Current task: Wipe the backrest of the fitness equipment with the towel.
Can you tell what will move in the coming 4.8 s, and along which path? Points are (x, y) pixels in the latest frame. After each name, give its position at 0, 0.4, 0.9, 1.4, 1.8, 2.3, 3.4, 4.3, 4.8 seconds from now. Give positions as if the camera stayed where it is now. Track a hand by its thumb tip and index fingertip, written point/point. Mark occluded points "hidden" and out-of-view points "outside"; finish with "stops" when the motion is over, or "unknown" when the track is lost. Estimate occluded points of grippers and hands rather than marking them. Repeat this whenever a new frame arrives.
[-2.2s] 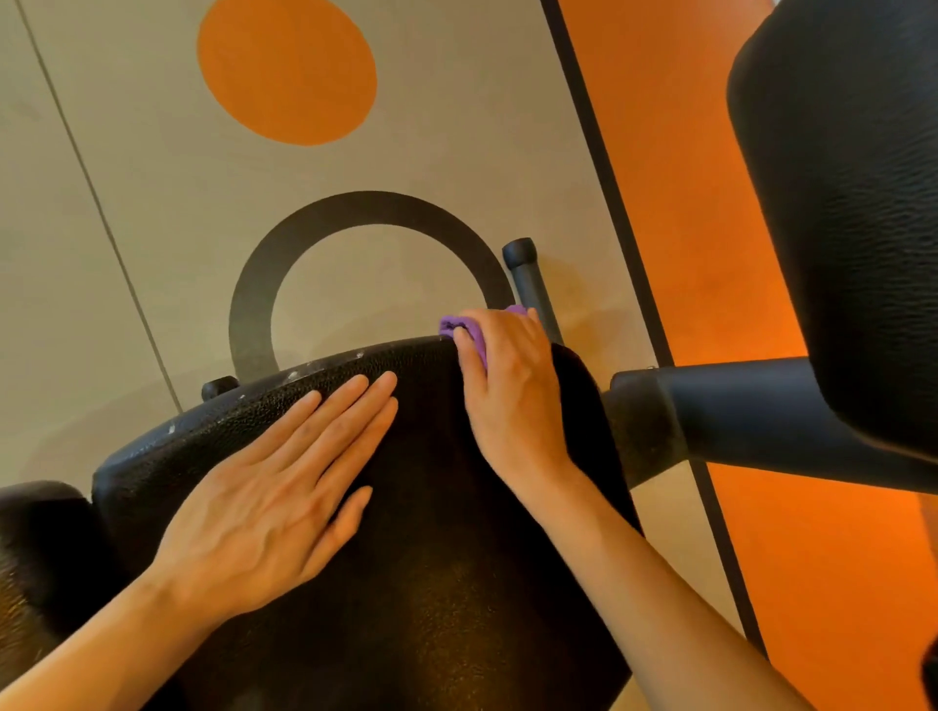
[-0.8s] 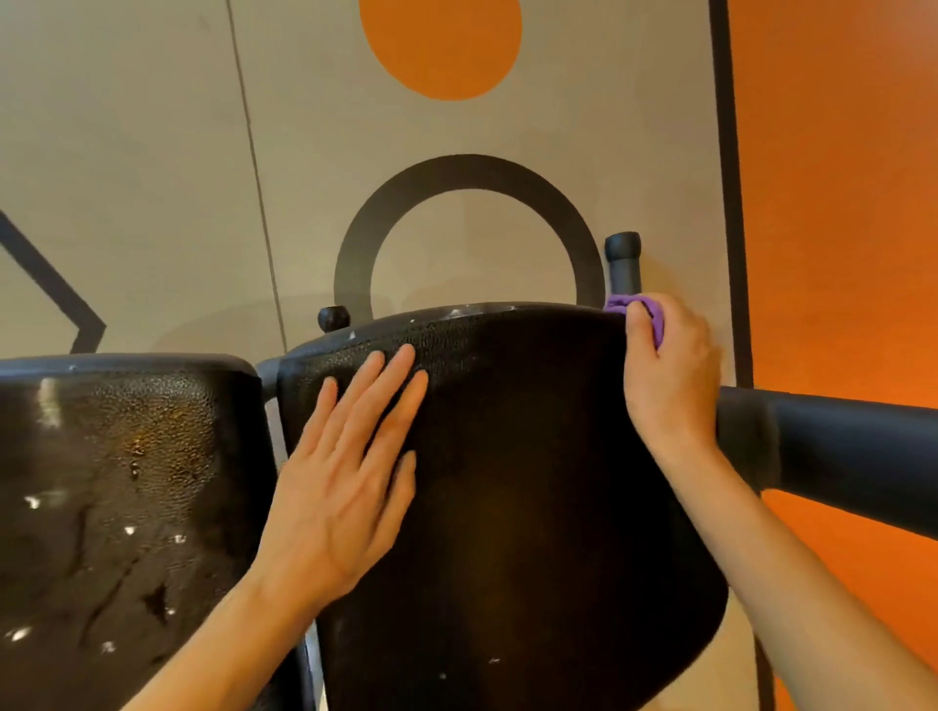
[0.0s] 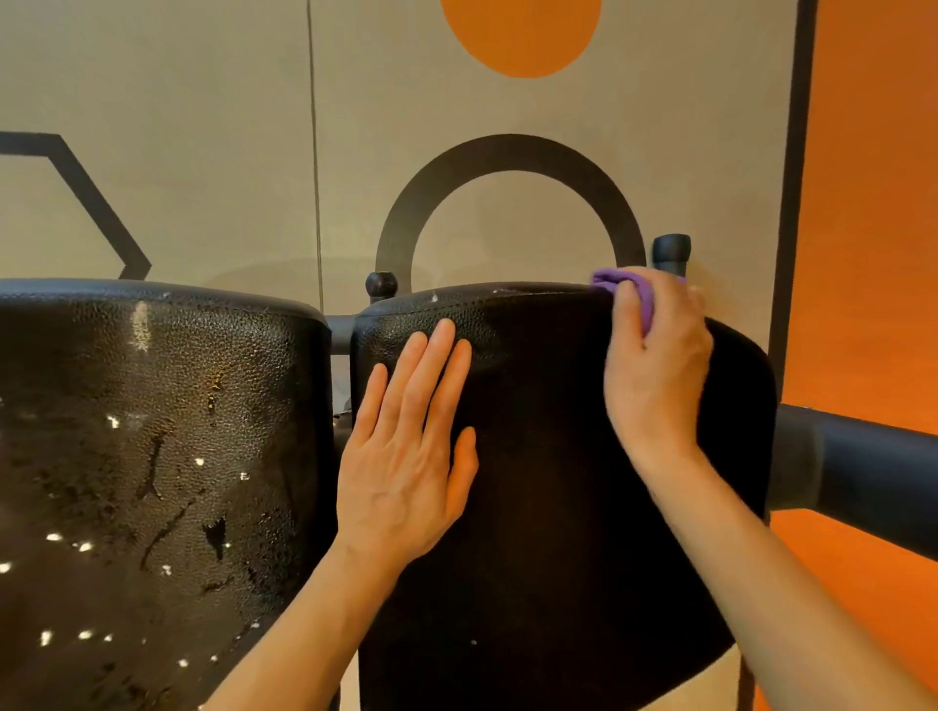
purple towel: (630, 290) (598, 288) (459, 286) (529, 286) (526, 274) (504, 273) (360, 321) (377, 590) (379, 573)
left hand: (465, 422)/(452, 335) (465, 418)/(449, 333) (442, 411)/(398, 324) (437, 406)/(369, 336) (439, 407)/(367, 331) (436, 404)/(368, 333) (230, 487)/(185, 397) (233, 502)/(182, 419) (234, 504)/(181, 421)
right hand: (629, 283)/(610, 275) (589, 288)/(574, 268) (461, 308)/(443, 272) (516, 299)/(495, 251) (506, 276)/(478, 248) (483, 258)/(462, 271) (350, 374)/(343, 353) (375, 638)/(348, 623) (377, 621)/(354, 609)

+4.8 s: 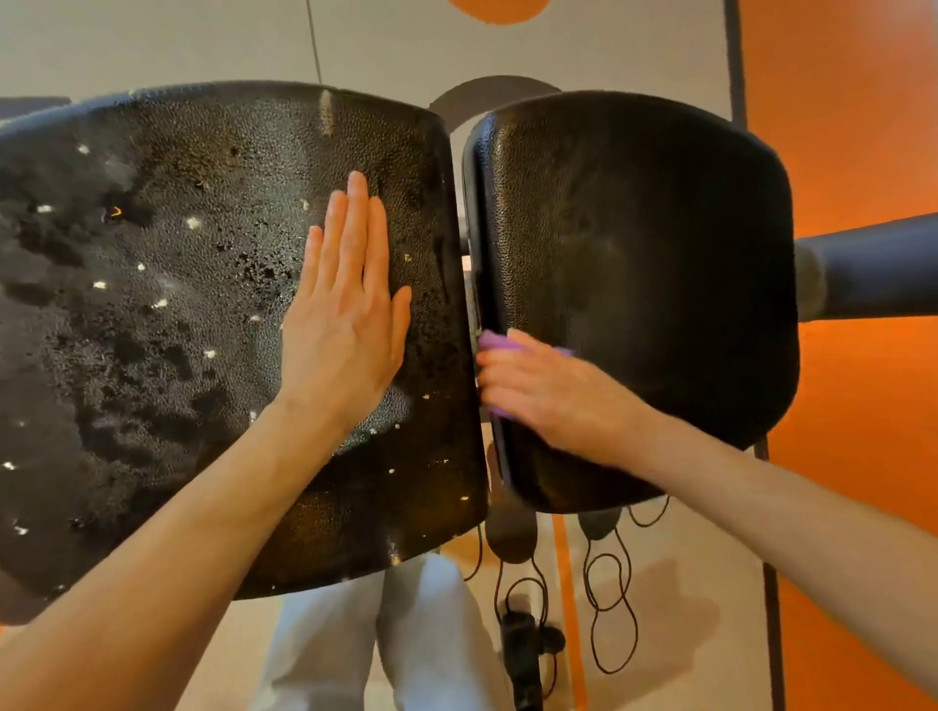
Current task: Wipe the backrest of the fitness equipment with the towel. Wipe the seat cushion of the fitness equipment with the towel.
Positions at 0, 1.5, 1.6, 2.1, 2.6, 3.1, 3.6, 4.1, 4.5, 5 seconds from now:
purple towel: (510, 361) (438, 121) (459, 227) (465, 259) (458, 224) (468, 281) (479, 490) (405, 506) (402, 508) (316, 481)
left hand: (404, 280)/(368, 191) (377, 292)/(359, 201) (373, 297)/(357, 204) (372, 295)/(357, 205) (375, 296)/(360, 199) (375, 294)/(360, 201) (350, 327)/(345, 235) (306, 351)/(301, 265) (307, 351)/(296, 264) (232, 324)/(235, 235)
right hand: (517, 397)/(491, 399) (433, 140)/(448, 111) (449, 246)/(471, 207) (454, 275)/(468, 253) (454, 240)/(459, 232) (465, 295)/(472, 286) (466, 491)/(500, 451) (345, 511)/(408, 472) (341, 502)/(409, 473) (250, 502)/(322, 456)

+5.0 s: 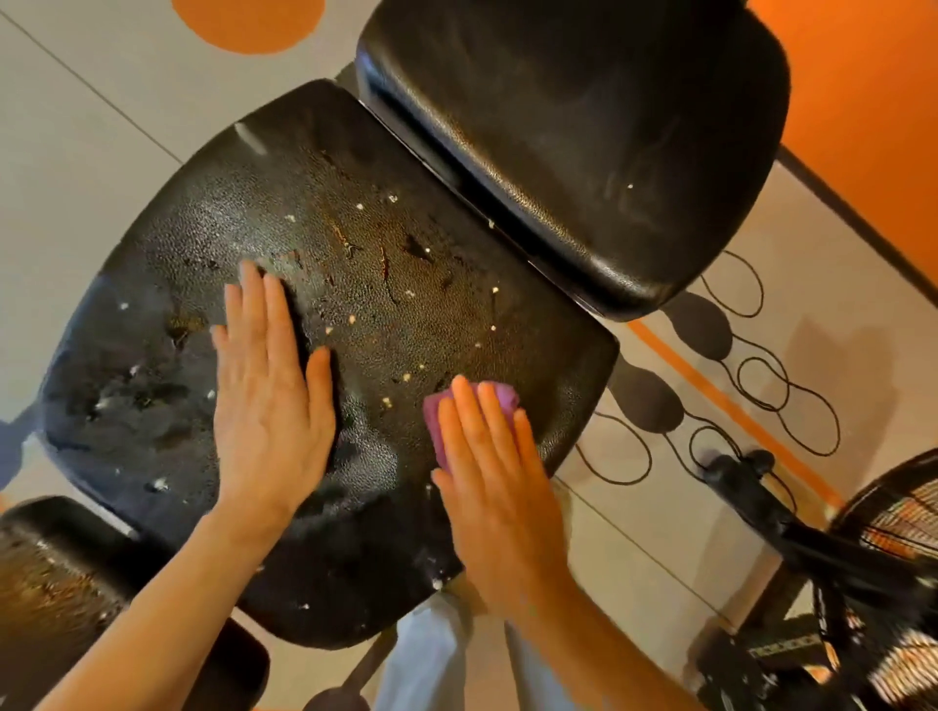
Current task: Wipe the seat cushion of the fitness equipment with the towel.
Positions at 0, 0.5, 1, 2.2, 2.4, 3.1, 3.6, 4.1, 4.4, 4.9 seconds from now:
purple towel: (471, 419) (536, 279) (408, 345) (437, 289) (351, 132) (365, 178) (278, 87) (176, 189) (272, 120) (372, 267)
left hand: (318, 343)/(266, 274) (284, 352)/(230, 287) (286, 352)/(231, 286) (283, 356)/(233, 290) (285, 357)/(240, 288) (285, 351)/(238, 284) (201, 387)/(122, 339) (201, 394)/(119, 349) stops
right hand: (439, 471)/(459, 397) (503, 304)/(542, 262) (375, 380)/(393, 318) (430, 329)/(411, 267) (339, 176)/(340, 112) (348, 217)/(334, 155) (240, 125)/(256, 60) (165, 245)/(134, 166) (240, 171)/(248, 96) (375, 318)/(350, 254)

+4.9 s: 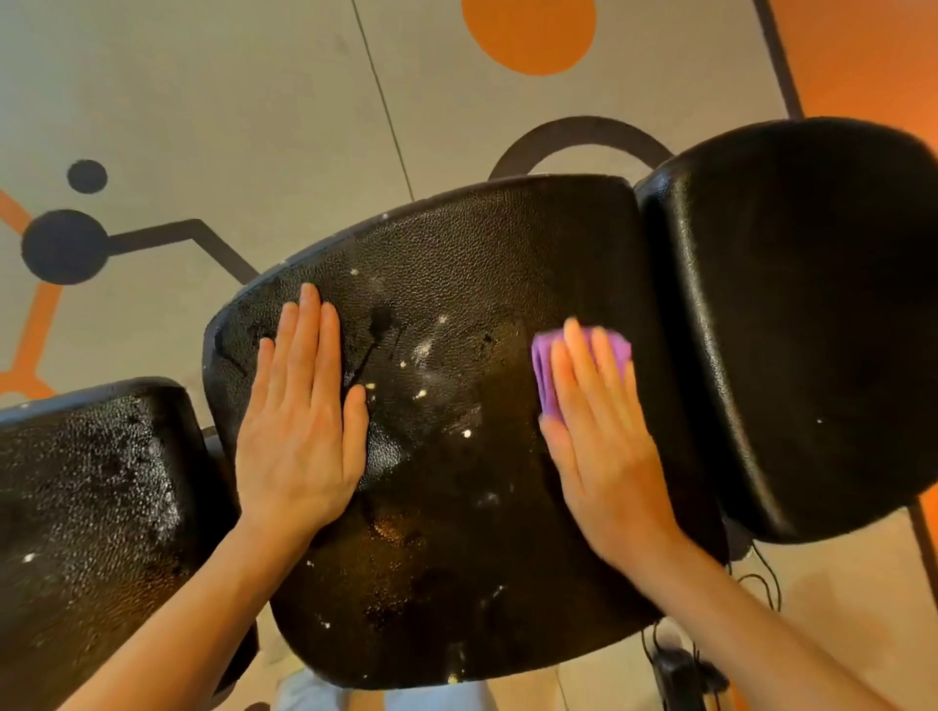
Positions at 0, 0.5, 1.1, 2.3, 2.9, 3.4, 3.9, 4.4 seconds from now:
purple towel: (577, 368) (569, 455) (478, 202) (443, 278) (323, 290) (335, 288) (311, 388) (294, 487)
left hand: (358, 381)/(320, 303) (358, 382)/(318, 303) (358, 379)/(321, 301) (248, 467)/(222, 379) (243, 466)/(223, 380) (227, 462)/(209, 378) (180, 474)/(147, 388) (176, 469)/(143, 385)
right hand: (551, 412)/(564, 343) (540, 509)/(535, 435) (449, 243)/(459, 169) (410, 319)/(411, 245) (289, 332)/(298, 254) (326, 331)/(313, 255) (291, 432)/(284, 359) (297, 541)/(260, 480)

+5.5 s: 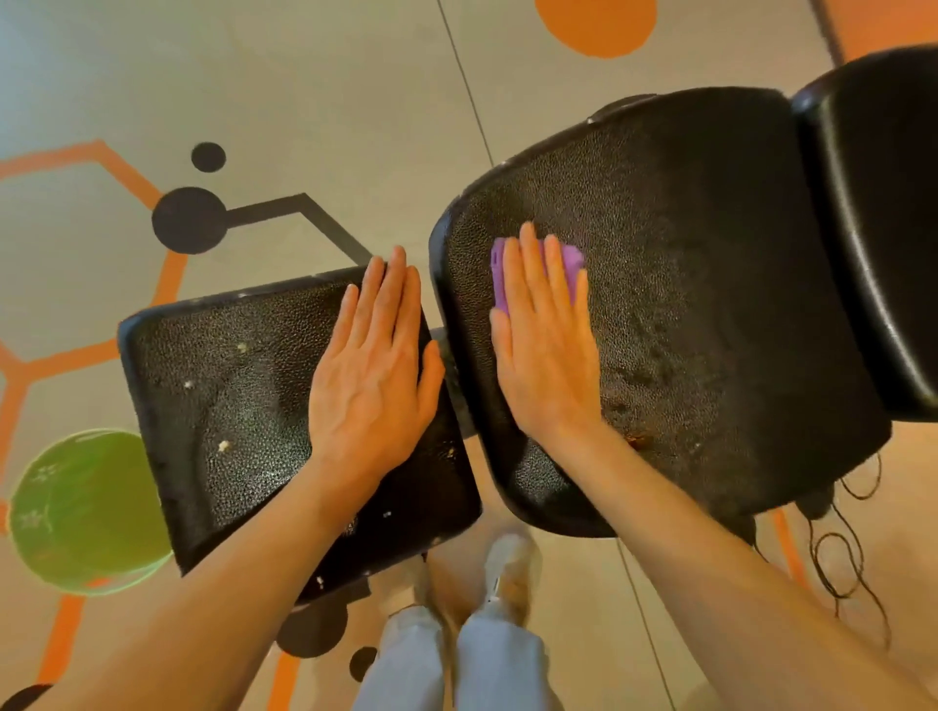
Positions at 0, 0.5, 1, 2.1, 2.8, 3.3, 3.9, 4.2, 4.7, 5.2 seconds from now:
purple towel: (536, 274) (567, 409) (540, 394) (592, 457) (661, 463) (802, 466) (592, 492) (748, 467) (689, 488) (638, 525)
left hand: (432, 337)/(404, 264) (433, 339)/(405, 267) (490, 465)/(478, 387) (507, 484)/(486, 390) (542, 506)/(538, 408) (531, 501)/(535, 408) (529, 504)/(534, 411) (534, 509)/(535, 409) (538, 506)/(540, 406) (538, 497)/(592, 461)
right hand: (507, 311)/(526, 247) (543, 446)/(547, 380) (531, 436)/(523, 372) (559, 486)/(594, 421) (641, 494)/(655, 433) (765, 468)/(815, 437) (557, 516)/(586, 462) (699, 472)/(745, 433) (653, 484)/(695, 451) (604, 527)/(648, 534)

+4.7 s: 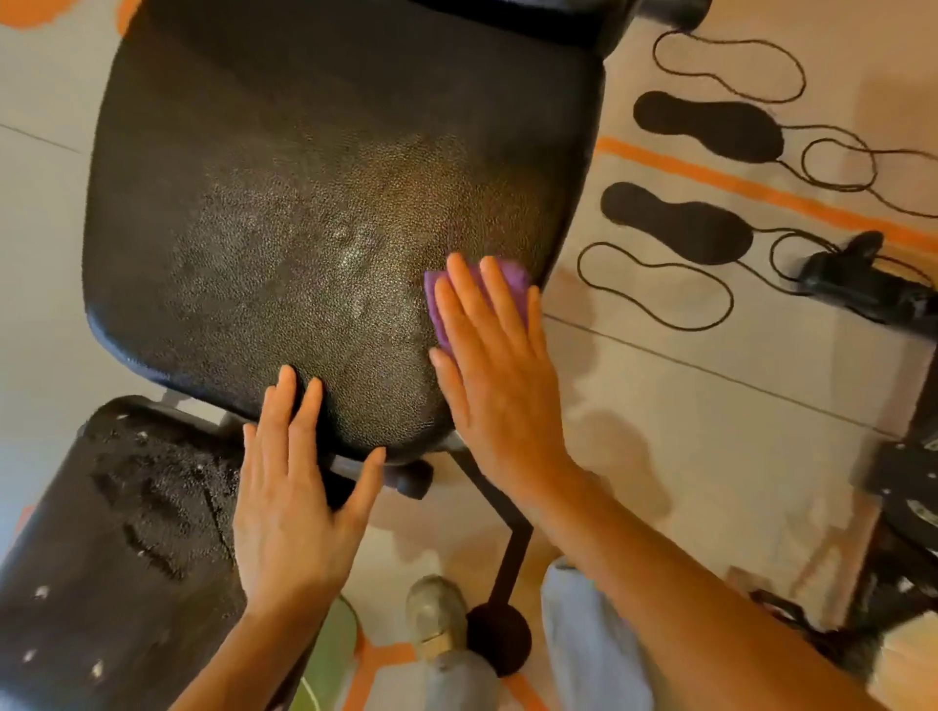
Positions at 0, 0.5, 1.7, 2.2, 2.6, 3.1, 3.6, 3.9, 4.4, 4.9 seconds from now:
purple towel: (475, 301) (474, 372) (530, 305) (553, 258) (572, 218) (596, 167) (593, 111) (602, 70) (601, 105) (613, 123)
left hand: (376, 449)/(306, 376) (374, 441)/(380, 371) (399, 425)/(430, 361) (527, 221)/(541, 157) (526, 224)/(554, 159) (533, 214)/(554, 152) (528, 100)/(543, 61) (527, 101)/(541, 61) (524, 110)/(543, 61) (519, 110)/(534, 70)
right hand: (438, 333)/(450, 268) (446, 405)/(497, 366) (517, 331)/(555, 287) unknown

